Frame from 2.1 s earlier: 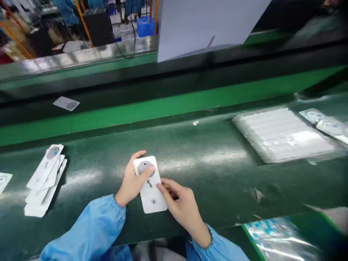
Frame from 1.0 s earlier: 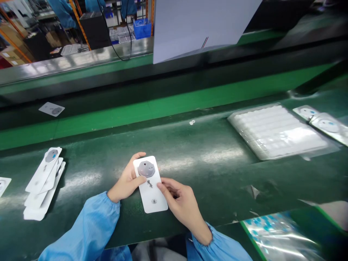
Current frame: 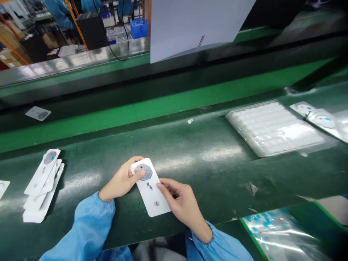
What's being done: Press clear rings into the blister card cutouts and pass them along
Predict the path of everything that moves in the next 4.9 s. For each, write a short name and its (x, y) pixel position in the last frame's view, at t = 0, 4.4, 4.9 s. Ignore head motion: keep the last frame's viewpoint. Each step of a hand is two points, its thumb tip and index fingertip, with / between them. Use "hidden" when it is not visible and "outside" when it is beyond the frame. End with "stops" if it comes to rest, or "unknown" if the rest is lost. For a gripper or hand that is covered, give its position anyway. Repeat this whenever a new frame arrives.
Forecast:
right hand: (158, 184)/(153, 186) (340, 235)/(325, 232) (284, 181)/(271, 164)

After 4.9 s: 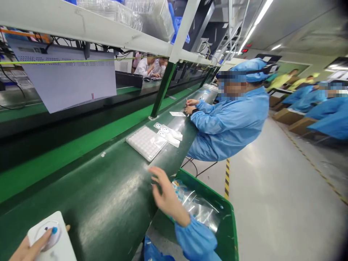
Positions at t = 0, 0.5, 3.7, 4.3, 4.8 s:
right hand: (152, 185)/(146, 175) (56, 255)/(70, 231) (184, 135)/(184, 137) (181, 131)/(177, 132) (183, 138)/(184, 135)

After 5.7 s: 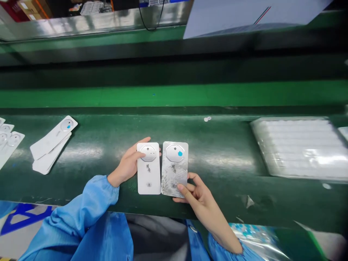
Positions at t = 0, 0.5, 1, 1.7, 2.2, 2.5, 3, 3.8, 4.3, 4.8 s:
white card with round grey cutout: (148, 168) (147, 169) (146, 169) (148, 170) (144, 164) (144, 164) (149, 171) (142, 174) stops
patterned white card with blue dot: (175, 169) (205, 167) outside stops
clear ring: hidden hidden hidden hidden hidden hidden (176, 175) (158, 163) (156, 158) (155, 164)
clear ring with white backing: (206, 120) (206, 120) (206, 120) (206, 116) (190, 164) (180, 209) (178, 215) (173, 209) (183, 143) (182, 144)
left hand: (148, 154)/(149, 138) (149, 152)/(147, 138) (153, 155)/(146, 137) (152, 155)/(147, 139) (149, 149)/(140, 134) (149, 150)/(138, 133) (153, 160)/(157, 153) (156, 164)/(158, 165) (153, 161)/(155, 160) (153, 168)/(156, 162)
right hand: (178, 184)/(180, 180) (235, 182)/(230, 174) outside (205, 124)/(200, 120) (187, 172)/(184, 168) (182, 224)/(175, 210) (175, 177)/(173, 177) (167, 209)/(173, 204) (185, 140)/(181, 149) (154, 161)/(155, 171)

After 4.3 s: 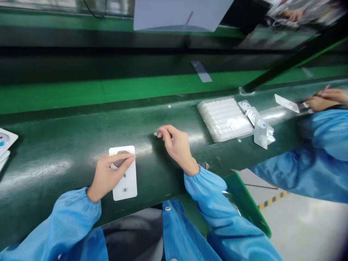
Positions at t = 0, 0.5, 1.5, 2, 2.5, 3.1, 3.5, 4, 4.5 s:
left hand: (132, 159)/(134, 158) (134, 167)/(136, 159) (132, 162)/(135, 158) (127, 161)/(127, 146) (126, 160)/(110, 134) (127, 156)/(115, 137) (128, 157)/(118, 138) (129, 160)/(126, 142) (128, 155)/(124, 146)
right hand: (157, 132)/(155, 140) (134, 160)/(137, 169) (130, 159)/(133, 163) (131, 157)/(132, 162) (129, 156)/(130, 162) (125, 155)/(137, 155) (126, 160)/(127, 152) (125, 162)/(130, 162) (127, 160)/(125, 159)

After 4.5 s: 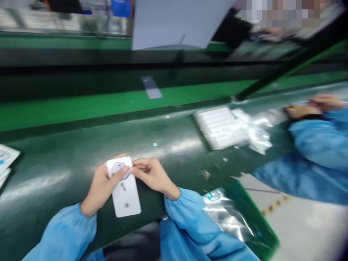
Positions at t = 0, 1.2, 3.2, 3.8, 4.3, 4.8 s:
white card with round grey cutout: (123, 187) (127, 191) hidden (52, 105) (45, 100) hidden
left hand: (129, 168)/(124, 158) (137, 179)/(137, 165) unknown
right hand: (128, 173)/(126, 171) (133, 180)/(137, 183) (225, 165)/(222, 157) unknown

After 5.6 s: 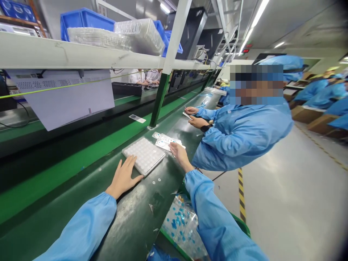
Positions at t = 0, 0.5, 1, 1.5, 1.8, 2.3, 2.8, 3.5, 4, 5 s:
plastic tray of white rings: (144, 156) (143, 156) (133, 164) (133, 164) (133, 164) (133, 164) (133, 164) (133, 164) (133, 164) (130, 166)
left hand: (142, 176)/(138, 157) (136, 174)/(131, 160) unknown
right hand: (168, 144)/(168, 142) (159, 145)/(160, 145) (148, 155)/(150, 155) (153, 157)/(151, 152) (156, 195)/(151, 179) (160, 169)/(159, 164) (159, 166)/(158, 160) (157, 186)/(153, 175) (135, 192)/(129, 178) (143, 156)/(144, 159)

